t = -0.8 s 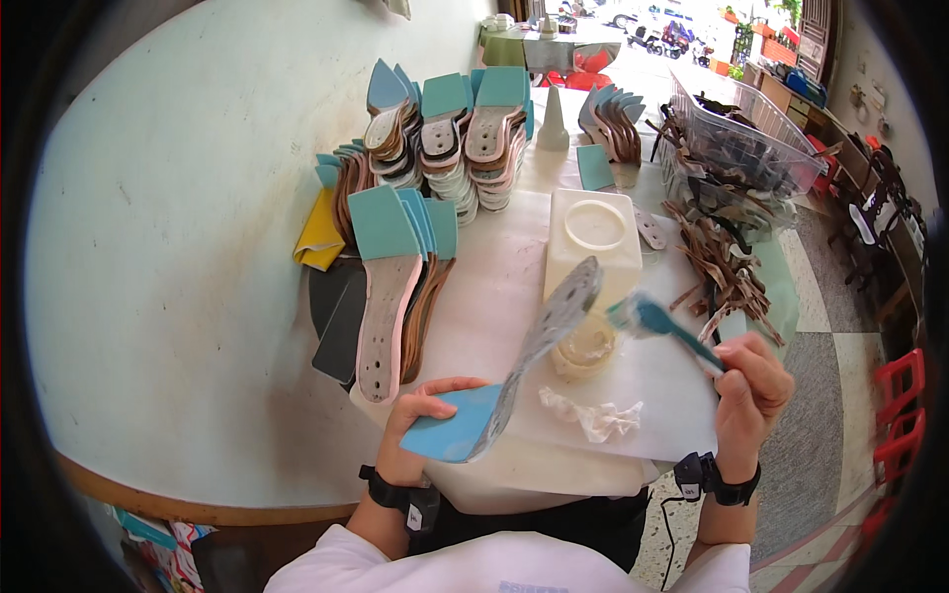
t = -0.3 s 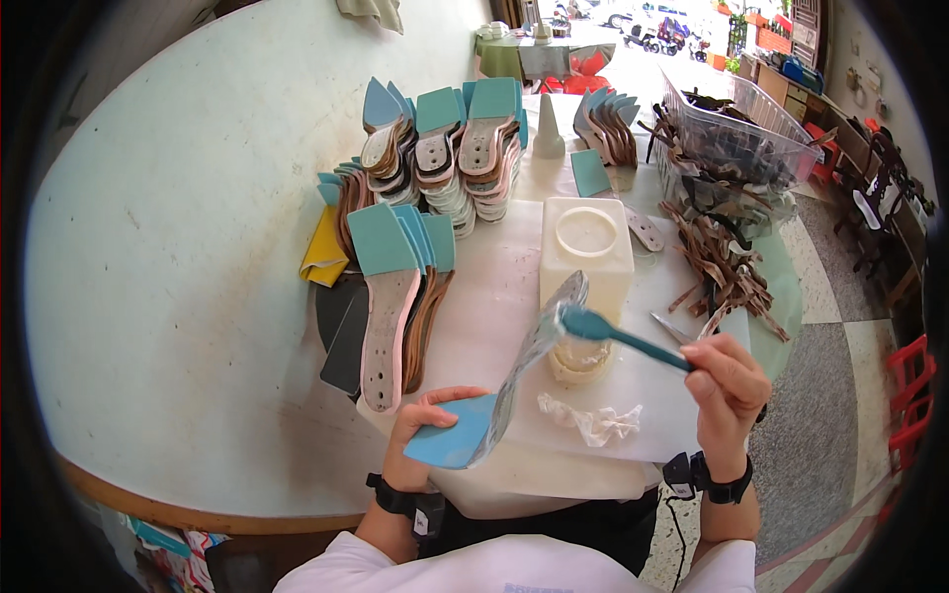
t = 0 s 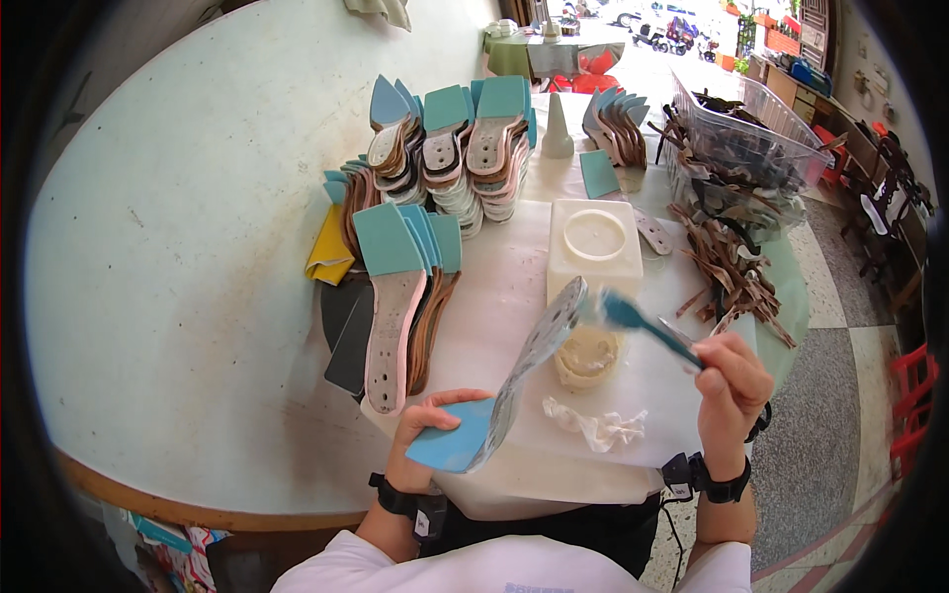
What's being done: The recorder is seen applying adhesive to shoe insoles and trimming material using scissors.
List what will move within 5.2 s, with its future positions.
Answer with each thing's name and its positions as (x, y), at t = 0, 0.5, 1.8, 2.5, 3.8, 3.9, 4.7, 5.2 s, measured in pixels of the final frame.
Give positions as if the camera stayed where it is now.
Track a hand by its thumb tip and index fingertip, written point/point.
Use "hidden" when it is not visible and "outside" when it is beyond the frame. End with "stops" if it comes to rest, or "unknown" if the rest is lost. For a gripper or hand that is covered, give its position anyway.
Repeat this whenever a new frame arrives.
gray insole with blue toe pad: (509, 388) (504, 390) (509, 390) (496, 384) (532, 360) stops
teal toothbrush: (660, 335) (640, 337) (653, 345) (623, 318) (596, 401) (603, 394) (604, 387) (608, 397)
left hand: (447, 424)/(478, 392) (442, 421)/(477, 389) (444, 422)/(481, 389) (441, 420)/(471, 386) (462, 417)/(488, 379) stops
right hand: (694, 369)/(696, 344) (678, 366)/(680, 341) (678, 376)/(681, 349) (667, 369)/(668, 345) (641, 424)/(651, 401) stops

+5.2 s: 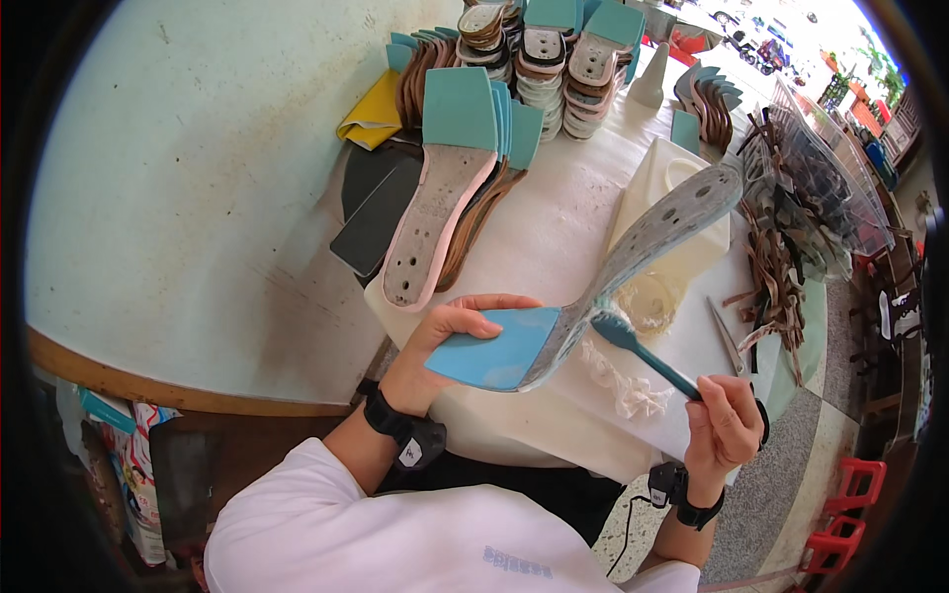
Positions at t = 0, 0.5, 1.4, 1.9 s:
teal toothbrush: (655, 362) (615, 406) (684, 344) (678, 345)
left hand: (484, 334)/(535, 303) (482, 336)/(534, 304) (479, 336)/(517, 300) (478, 335)/(512, 296)
right hand: (684, 402)/(699, 379) (664, 426)/(676, 400) (689, 397)/(702, 383) (684, 398)/(698, 382)

